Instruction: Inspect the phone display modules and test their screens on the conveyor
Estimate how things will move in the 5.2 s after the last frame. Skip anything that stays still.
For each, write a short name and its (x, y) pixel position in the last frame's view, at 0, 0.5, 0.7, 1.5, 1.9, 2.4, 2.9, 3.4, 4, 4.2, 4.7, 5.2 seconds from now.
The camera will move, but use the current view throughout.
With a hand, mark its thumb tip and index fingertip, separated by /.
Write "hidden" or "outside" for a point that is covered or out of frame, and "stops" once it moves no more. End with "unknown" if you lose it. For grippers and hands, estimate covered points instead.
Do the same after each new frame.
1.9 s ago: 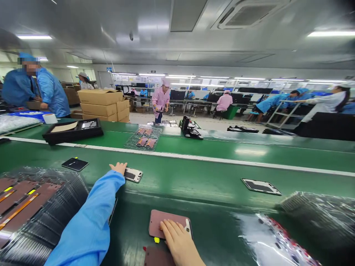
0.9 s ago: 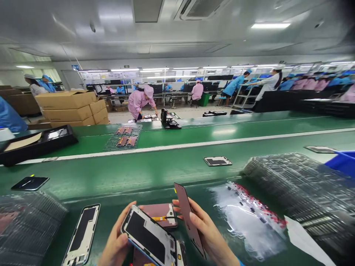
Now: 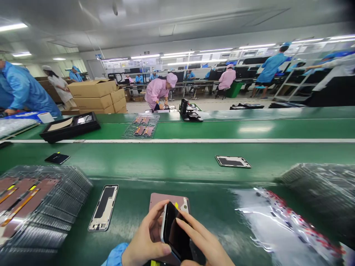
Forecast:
phone frame with black inner panel: (166, 229) (164, 231) (164, 232) (166, 237) (165, 239) (172, 231) (180, 205) (182, 201) (168, 201) (154, 170) (129, 162) (129, 162)
phone display module with yellow tab: (179, 233) (177, 236) (177, 237) (178, 240) (176, 242) (173, 229) (179, 204) (182, 200) (168, 200) (153, 167) (129, 161) (129, 161)
phone frame with black inner panel: (233, 162) (233, 162) (233, 162) (233, 162) (233, 162) (233, 162) (233, 162) (233, 162) (233, 162) (233, 162) (233, 162) (164, 162)
phone display module with yellow tab: (168, 203) (168, 203) (168, 203) (168, 203) (168, 203) (168, 203) (168, 203) (168, 203) (168, 203) (168, 203) (172, 205) (236, 210)
left hand: (167, 256)/(170, 203) (168, 258)/(169, 204) (168, 257)/(169, 204) outside/(171, 209) outside/(170, 211) (152, 193)/(163, 192) (171, 225)/(178, 225) (174, 228)/(167, 243) (151, 173)/(155, 172) (141, 159)/(142, 156) (158, 156)/(154, 149) (150, 154)/(143, 146)
right hand: outside/(178, 221) outside/(177, 226) outside/(177, 225) outside/(176, 230) outside/(174, 232) (195, 233)/(180, 216) (196, 229)/(183, 218) (197, 224)/(183, 218) (184, 209)/(175, 205) (176, 213)/(171, 202) (178, 215)/(168, 207) (225, 195)/(209, 189)

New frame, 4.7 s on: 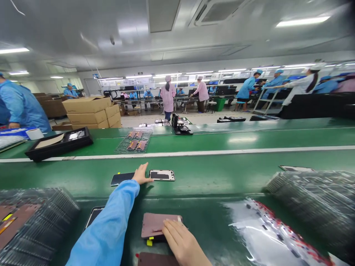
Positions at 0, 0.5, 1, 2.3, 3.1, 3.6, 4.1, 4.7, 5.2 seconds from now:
phone frame with black inner panel: (161, 175) (150, 179) outside (148, 251) (143, 254) (141, 255) (143, 255) (156, 251) (150, 236)
phone display module with yellow tab: (161, 225) (212, 223) (192, 245) (163, 253) (158, 258) (156, 259) (157, 259) (162, 249) (156, 233)
left hand: (151, 171)/(148, 164) (142, 170)/(136, 161) (142, 256)/(148, 212) outside/(159, 220) outside/(158, 219) outside/(158, 222) outside/(157, 225) (150, 235)/(157, 218) (142, 210)/(159, 213)
right hand: (172, 238)/(161, 228) (214, 210)/(200, 205) (197, 262)/(186, 217) outside/(168, 242) outside/(165, 246) outside/(164, 249) outside/(164, 253) outside/(170, 234) (182, 255)/(170, 248)

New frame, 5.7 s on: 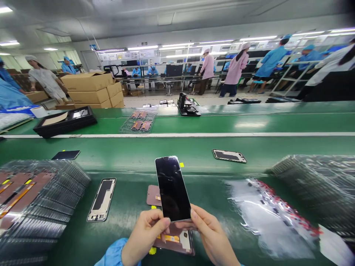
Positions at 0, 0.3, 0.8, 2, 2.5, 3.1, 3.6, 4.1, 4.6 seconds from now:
phone frame with black inner panel: (173, 189) (180, 188) (144, 162) (118, 155) stops
phone display module with yellow tab: (173, 188) (180, 187) (144, 160) (118, 155) stops
phone display module with yellow tab: (172, 238) (172, 238) (161, 232) (177, 224) (186, 233) (180, 230) (166, 203) (161, 195) (204, 202)
clear protective film with red tab: hidden hidden hidden hidden hidden hidden hidden (253, 198) (280, 211)
left hand: (172, 217)/(166, 234) (174, 220)/(173, 230) (138, 156)/(135, 152) (175, 215)/(180, 207) (186, 231)/(191, 221) (175, 214)/(181, 219) (165, 180)/(166, 184) (156, 175)/(158, 174) (194, 176)/(198, 186)
right hand: (189, 211)/(179, 205) (190, 206)/(177, 206) (166, 262)/(165, 226) (196, 204)/(189, 196) (184, 204)/(187, 207) (187, 235)/(176, 228) unknown

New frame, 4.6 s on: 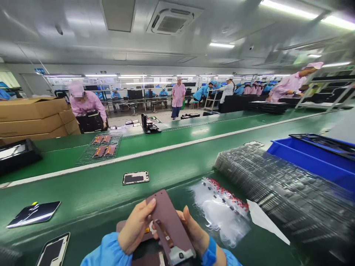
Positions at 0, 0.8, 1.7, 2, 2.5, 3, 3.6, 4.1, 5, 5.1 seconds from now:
phone frame with black inner panel: (136, 177) (120, 184) outside outside outside outside outside outside (114, 242) (115, 241)
phone display module with yellow tab: (170, 226) (181, 218) (157, 247) (150, 258) outside outside outside outside (143, 226) (144, 226)
left hand: (157, 200)/(164, 209) (119, 189)/(114, 178) outside/(130, 227) outside/(133, 231) outside/(138, 230) outside/(138, 230) outside/(137, 233) outside/(136, 232) outside outside
right hand: (184, 204)/(165, 226) (183, 198)/(167, 203) outside/(156, 237) outside/(148, 247) outside/(143, 254) outside/(143, 256) outside/(141, 259) outside/(141, 256) (162, 247)/(151, 244) (162, 247)/(152, 241)

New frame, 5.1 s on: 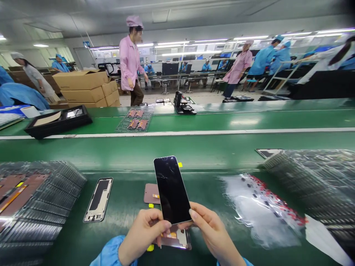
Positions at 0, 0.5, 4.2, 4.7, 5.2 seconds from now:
phone frame with black inner panel: (172, 191) (173, 190) (102, 156) stops
phone display module with yellow tab: (172, 190) (173, 189) (102, 155) stops
phone display module with yellow tab: (171, 238) (171, 238) (180, 224) (173, 210) (164, 192)
left hand: (174, 223)/(166, 234) (168, 216)/(160, 230) unknown
right hand: (189, 211)/(179, 203) (191, 209)/(178, 203) (179, 204)/(174, 206) (176, 216)/(172, 222) (247, 246)/(234, 241)

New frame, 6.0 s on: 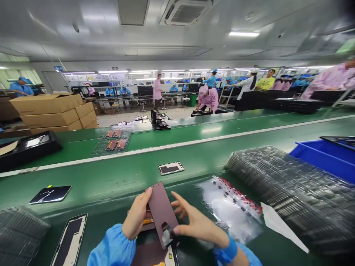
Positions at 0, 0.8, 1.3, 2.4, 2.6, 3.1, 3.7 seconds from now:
phone frame with black inner panel: (171, 168) (171, 168) (157, 171) (128, 258) (124, 256) (122, 248) (118, 252)
phone display module with yellow tab: (163, 214) (176, 212) (186, 203) (172, 228) (169, 233) (158, 250) (157, 251)
left hand: (154, 188)/(160, 198) (166, 195)/(163, 189) (150, 179)/(147, 167) outside/(141, 214) outside/(139, 214) outside/(149, 216) outside/(148, 216)
right hand: (174, 229)/(171, 192) (173, 223)/(170, 204) (195, 193)/(174, 197) (180, 262)/(170, 218) outside/(167, 221) outside/(154, 237) outside/(153, 238)

